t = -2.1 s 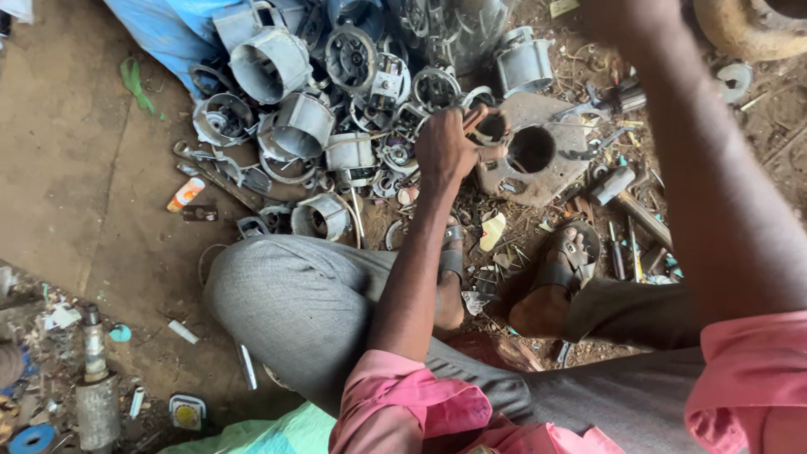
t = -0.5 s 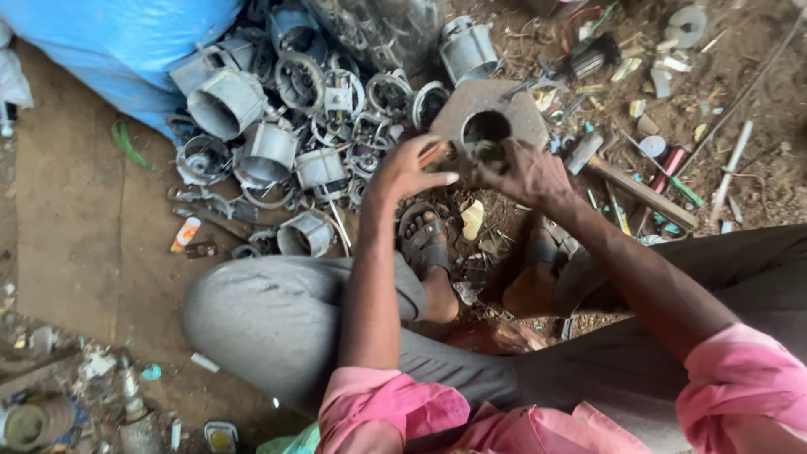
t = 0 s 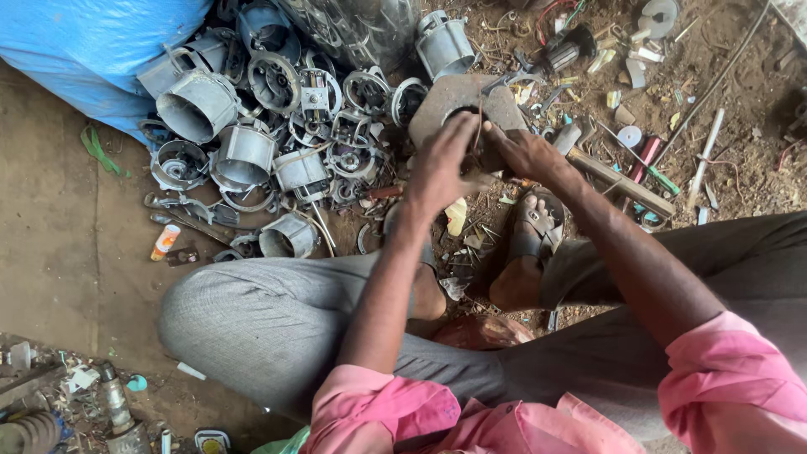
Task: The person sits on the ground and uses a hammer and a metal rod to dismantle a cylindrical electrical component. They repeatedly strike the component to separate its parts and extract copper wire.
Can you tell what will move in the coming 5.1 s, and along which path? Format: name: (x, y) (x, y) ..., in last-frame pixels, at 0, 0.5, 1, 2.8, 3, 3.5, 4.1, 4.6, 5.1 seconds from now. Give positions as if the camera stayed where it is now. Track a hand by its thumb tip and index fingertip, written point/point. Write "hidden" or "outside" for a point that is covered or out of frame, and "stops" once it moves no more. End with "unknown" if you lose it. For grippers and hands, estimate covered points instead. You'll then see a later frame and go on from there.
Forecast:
cylindrical motor stator with copper windings: (480, 146) (488, 145) (491, 130) (486, 121) (483, 120) (482, 124) (476, 119) (470, 125) (460, 126)
hammer with wooden handle: (600, 172) (583, 162) (581, 158) (533, 128) (586, 97) (589, 99) (568, 112) (521, 121) (494, 130)
left hand: (491, 186)/(474, 116) (495, 174)/(484, 110) (499, 154)/(484, 90) (489, 149)/(485, 80) (491, 145)/(483, 81) (487, 146)/(484, 79) (484, 142)/(478, 85) (479, 145)/(469, 83) (480, 141)/(467, 91)
right hand: (496, 136)/(501, 151) (569, 174)/(595, 147) (585, 169)/(590, 183) (575, 148)/(575, 138) (593, 118)/(574, 136) (590, 120)/(574, 138) (557, 122)/(544, 124) (540, 124)/(525, 139) (520, 134)/(514, 144)

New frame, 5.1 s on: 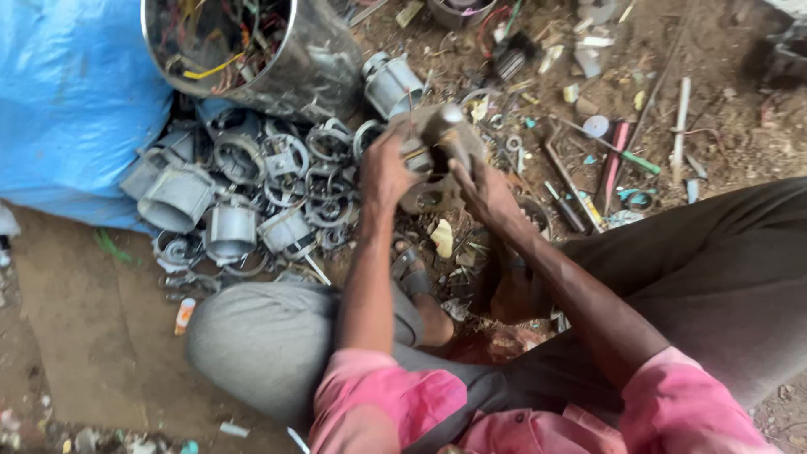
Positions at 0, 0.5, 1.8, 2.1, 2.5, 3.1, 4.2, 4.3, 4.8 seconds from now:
cylindrical motor stator with copper windings: (417, 154) (413, 159) (451, 155) (444, 151) (449, 144) (449, 148) (451, 143) (453, 144) (454, 149)
hammer with wooden handle: (455, 148) (442, 152) (459, 134) (466, 156) (469, 149) (486, 137) (484, 139) (500, 129) (502, 142)
left hand: (439, 163)/(416, 120) (433, 167)/(411, 118) (453, 169)/(437, 128) (439, 172)/(428, 133) (435, 160)/(433, 123) (460, 181)/(434, 118) (445, 166)/(439, 126) (445, 157)/(440, 122) (447, 177)/(437, 130)
right hand: (468, 151)/(469, 160) (459, 165)/(469, 160) (469, 164)/(483, 180) (470, 170)/(483, 182) (476, 171)/(487, 169) (487, 160)/(493, 169) (486, 164)/(498, 168) (501, 161)/(509, 160) (492, 170)/(502, 166)

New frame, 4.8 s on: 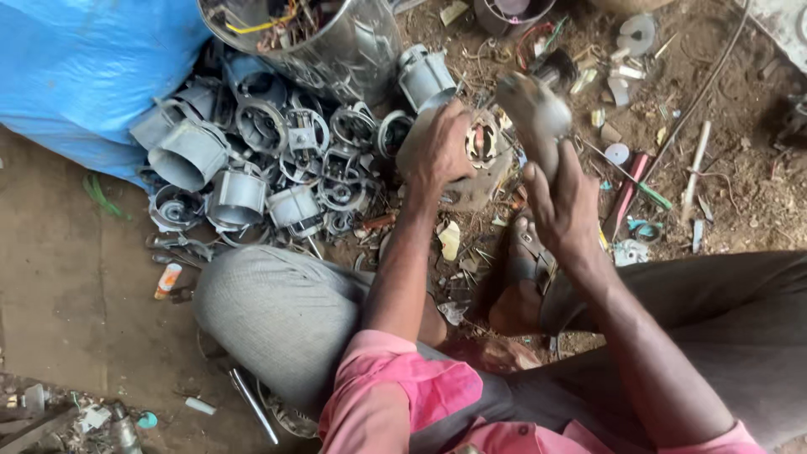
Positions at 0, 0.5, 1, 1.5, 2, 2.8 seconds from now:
cylindrical motor stator with copper windings: (480, 141) (479, 136) (468, 140) (466, 143) (462, 146) (472, 146)
hammer with wooden handle: (541, 139) (544, 146) (521, 159) (497, 154) (491, 157) (515, 151)
left hand: (468, 168)/(466, 119) (461, 161)/(469, 111) (454, 158)/(457, 109) (458, 166)/(461, 113) (453, 164)/(461, 109) (446, 160)/(464, 112)
right hand: (526, 166)/(534, 165) (523, 166)/(532, 152) (508, 171)/(519, 163) (508, 169)/(512, 174) (497, 177)/(505, 192) (519, 169)/(509, 182)

